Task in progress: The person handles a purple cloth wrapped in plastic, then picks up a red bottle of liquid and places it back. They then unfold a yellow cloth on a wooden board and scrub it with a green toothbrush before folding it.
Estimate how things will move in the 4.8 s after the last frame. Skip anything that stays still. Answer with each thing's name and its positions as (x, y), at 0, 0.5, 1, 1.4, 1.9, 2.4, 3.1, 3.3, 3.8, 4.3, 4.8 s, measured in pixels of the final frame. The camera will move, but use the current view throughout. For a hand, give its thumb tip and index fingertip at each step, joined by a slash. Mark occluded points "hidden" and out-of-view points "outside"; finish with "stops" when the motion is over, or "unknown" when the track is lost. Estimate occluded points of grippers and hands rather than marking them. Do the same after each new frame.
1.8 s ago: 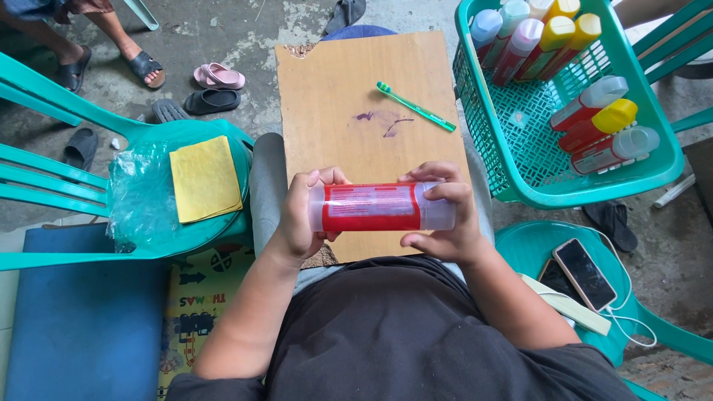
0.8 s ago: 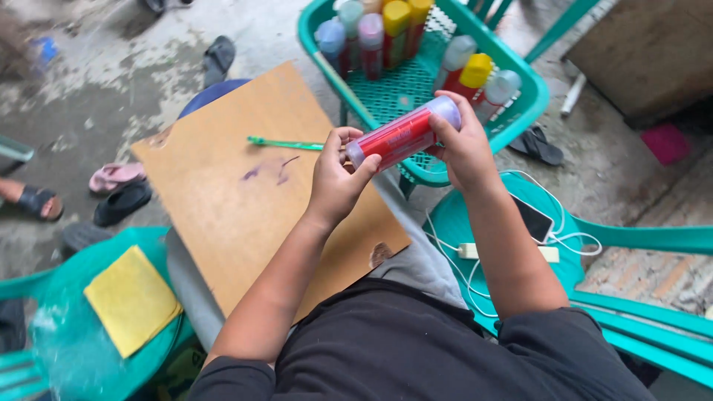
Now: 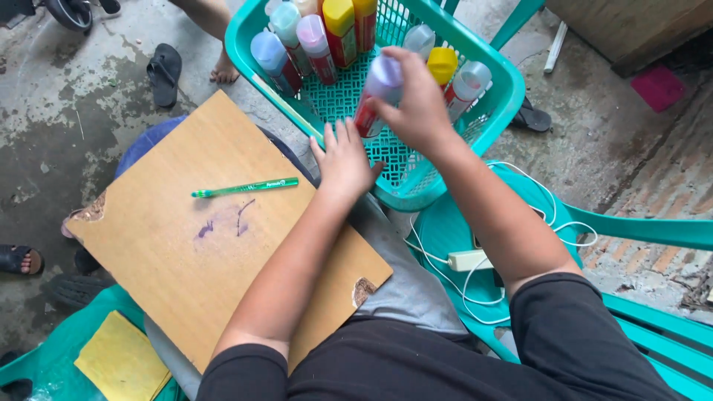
red tube container with lavender cap: (377, 98) (293, 67) (294, 77) stops
yellow cloth: (120, 361) (120, 361) (120, 361) (120, 361) (120, 361) (120, 361) (108, 368) (113, 362) (81, 328) (222, 249) (279, 242)
left hand: (386, 163)/(346, 118) (384, 160)/(360, 151) (378, 185)/(360, 148) (289, 291)/(251, 255) (262, 352)/(225, 339) (144, 391)/outside outside outside outside (208, 335)/(177, 295) (268, 302)/(254, 288)
right hand: (368, 100)/(384, 51) (289, 88)/(283, 43) (293, 95)/(288, 50) (284, 268)/(270, 230) (239, 325)/(240, 291) outside/(109, 392) outside/(107, 354) (89, 381)/(126, 342) (68, 324)/(49, 299) (235, 257)/(201, 219) (305, 241)/(297, 202)

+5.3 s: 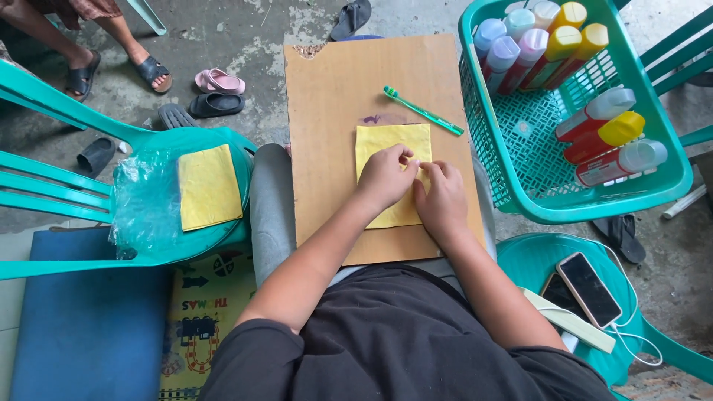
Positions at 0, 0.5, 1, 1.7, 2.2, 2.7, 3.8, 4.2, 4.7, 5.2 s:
yellow cloth: (393, 176) (390, 178) (395, 183) (397, 183) (398, 183) (400, 183) (397, 185) (389, 165) (371, 161) (354, 153)
left hand: (415, 163)/(410, 157) (417, 136)/(424, 130) (416, 130)/(419, 132) (419, 130)/(417, 133) (419, 131)/(416, 134) (417, 130)/(415, 131) (415, 133)/(415, 133) (357, 118)/(355, 111) (327, 163)/(321, 152) (277, 138)/(263, 107)
right hand: (418, 182)/(422, 166) (418, 184)/(413, 179) (417, 186)/(426, 167) (420, 186)/(430, 160) (426, 167)/(436, 136) (430, 143)/(435, 116) (430, 130)/(427, 134) (441, 123)/(440, 124) (398, 173)/(418, 158) (384, 194)/(387, 166)

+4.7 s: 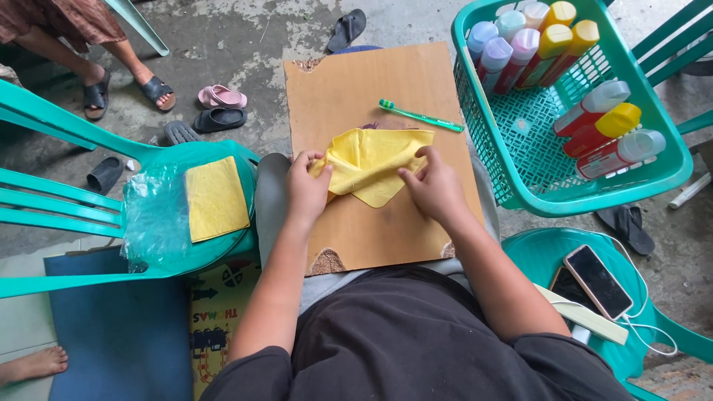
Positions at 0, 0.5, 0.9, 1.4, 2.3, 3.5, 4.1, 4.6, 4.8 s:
yellow cloth: (371, 164) (354, 157) (355, 159) (354, 165) (351, 171) (353, 168) (354, 157) (382, 125) (382, 180)
left hand: (329, 168)/(322, 157) (279, 146)/(264, 116) (308, 184)/(316, 170) (300, 190)/(303, 184) (286, 193)/(286, 178) (284, 191)/(284, 174) (287, 167)/(285, 145) (298, 149)/(292, 122) (316, 219)/(310, 191)
right hand: (399, 173)/(417, 158) (386, 195)/(388, 168) (372, 208)/(375, 198) (377, 204)/(385, 202) (380, 202)/(384, 199) (387, 189)/(394, 189) (432, 147)/(425, 141) (482, 137)/(476, 131) (450, 209)/(456, 205)

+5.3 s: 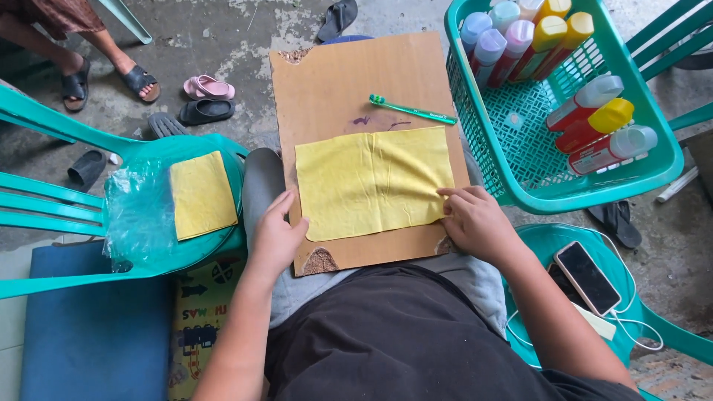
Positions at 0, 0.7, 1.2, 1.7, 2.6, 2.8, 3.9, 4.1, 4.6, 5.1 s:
green toothbrush: (413, 110) (408, 110) (350, 158) (336, 166) (321, 187) (359, 153) (358, 160) (329, 187) (338, 183) (374, 160)
left hand: (307, 222)/(293, 192) (300, 145)/(298, 143) (346, 201)/(318, 162) (344, 213)/(310, 176) (349, 230)/(328, 193) (351, 230)/(329, 190) (365, 247)/(353, 203) (365, 245)/(352, 204) (367, 247)/(354, 204) (365, 238)/(352, 200)
right hand: (444, 221)/(448, 214) (424, 119)/(428, 112) (368, 174)/(365, 162) (356, 180)/(345, 167) (339, 197)/(326, 186) (373, 168)/(364, 150) (374, 175)/(363, 160) (349, 200)/(334, 188) (356, 192)/(344, 179) (389, 171)/(377, 156)

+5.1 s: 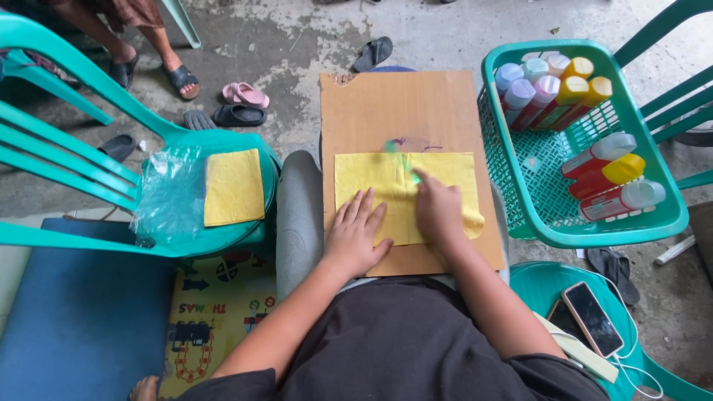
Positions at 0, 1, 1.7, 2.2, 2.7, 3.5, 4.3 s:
green toothbrush: (412, 172) (435, 170) (382, 198) (402, 192) (424, 189) (465, 182) (448, 189)
right hand: (420, 185)/(412, 170) (441, 186)/(435, 171) (392, 209)/(383, 200) (415, 206)/(405, 191) (432, 202)/(425, 185) (473, 195)/(468, 179) (458, 204)/(452, 188)

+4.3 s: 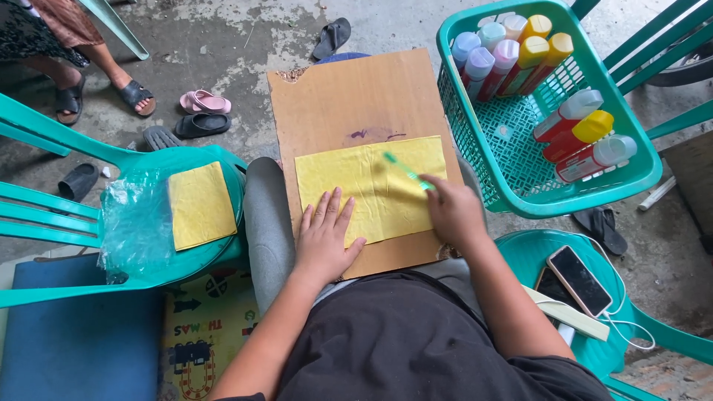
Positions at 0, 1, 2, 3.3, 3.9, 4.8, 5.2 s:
green toothbrush: (418, 178) (431, 168) (440, 166) (411, 196) (401, 200) (402, 206) (433, 184)
right hand: (430, 192)/(421, 177) (438, 180)/(429, 165) (450, 182)/(443, 167) (425, 207)/(415, 195) (415, 211)/(404, 198) (418, 214)/(408, 202) (446, 200)/(439, 186)

